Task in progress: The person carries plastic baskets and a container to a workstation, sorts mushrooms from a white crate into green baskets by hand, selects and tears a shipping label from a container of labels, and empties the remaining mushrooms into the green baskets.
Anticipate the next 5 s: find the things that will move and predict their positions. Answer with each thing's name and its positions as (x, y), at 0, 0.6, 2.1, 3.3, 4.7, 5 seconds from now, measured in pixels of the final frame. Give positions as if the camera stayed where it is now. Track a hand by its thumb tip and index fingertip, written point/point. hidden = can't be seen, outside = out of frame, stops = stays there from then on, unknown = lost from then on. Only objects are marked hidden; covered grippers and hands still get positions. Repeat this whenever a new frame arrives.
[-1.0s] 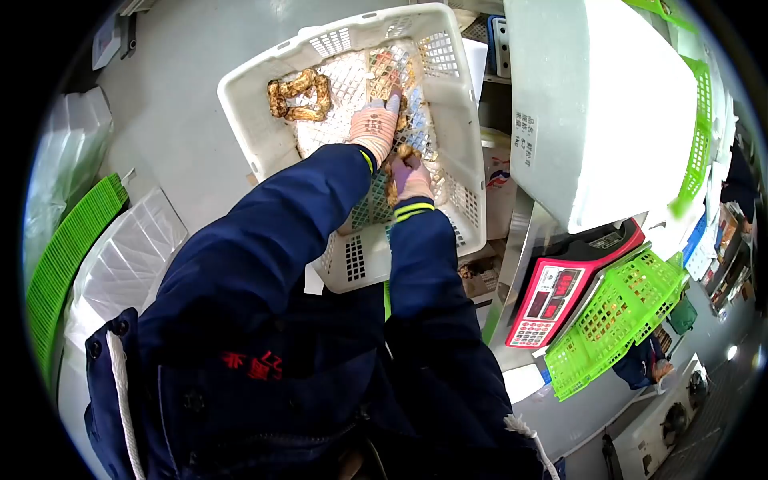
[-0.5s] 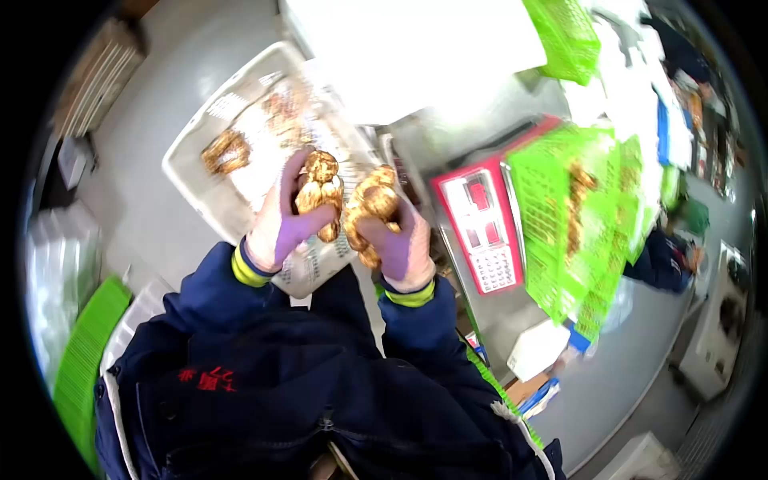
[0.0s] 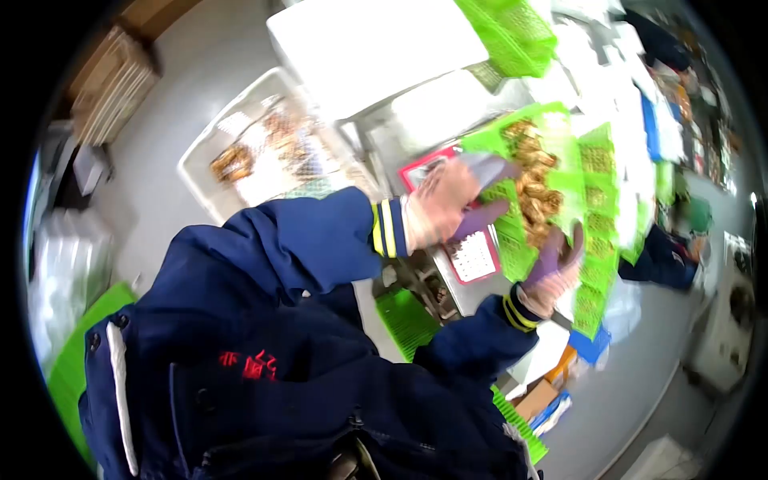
white perforated plastic crate: (276, 162) (276, 162) (276, 162) (316, 218) (380, 382) (407, 354)
single brown mushroom: hidden hidden (242, 172) (553, 249) stops
left hand: (496, 205)/(508, 171) (221, 174)/(221, 156) (237, 158)/(234, 167) (330, 261)/(341, 237) (331, 282)/(334, 255) (381, 263)/(385, 230)
right hand: (557, 232)/(576, 226) (241, 173)/(247, 163) (333, 253)/(361, 237) (324, 256)/(343, 246) (415, 424)/(419, 417) (444, 396)/(442, 392)

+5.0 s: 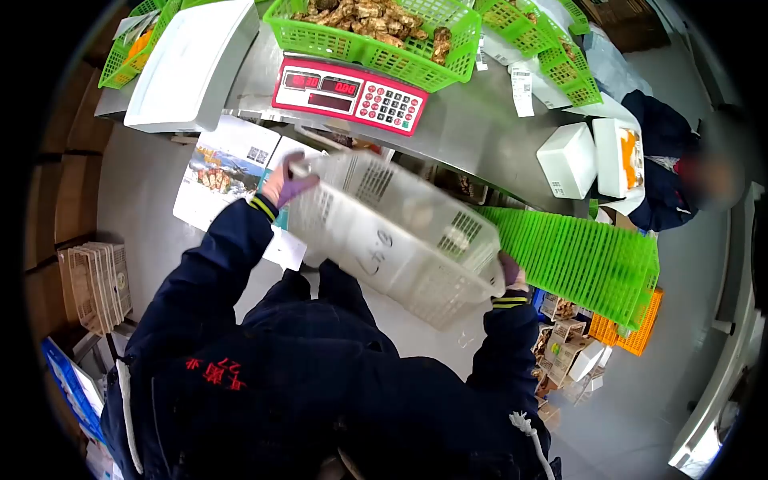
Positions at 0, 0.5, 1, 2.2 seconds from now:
white perforated plastic crate: (394, 234) (403, 223) (401, 225) (135, 364)
left hand: (311, 181)/(301, 158) (322, 192)/(305, 172) (329, 194)/(309, 169) (152, 422)/(143, 422)
right hand: (493, 259)/(488, 256) (495, 244)/(494, 243) (506, 250)/(500, 249) (185, 297)/(188, 279)

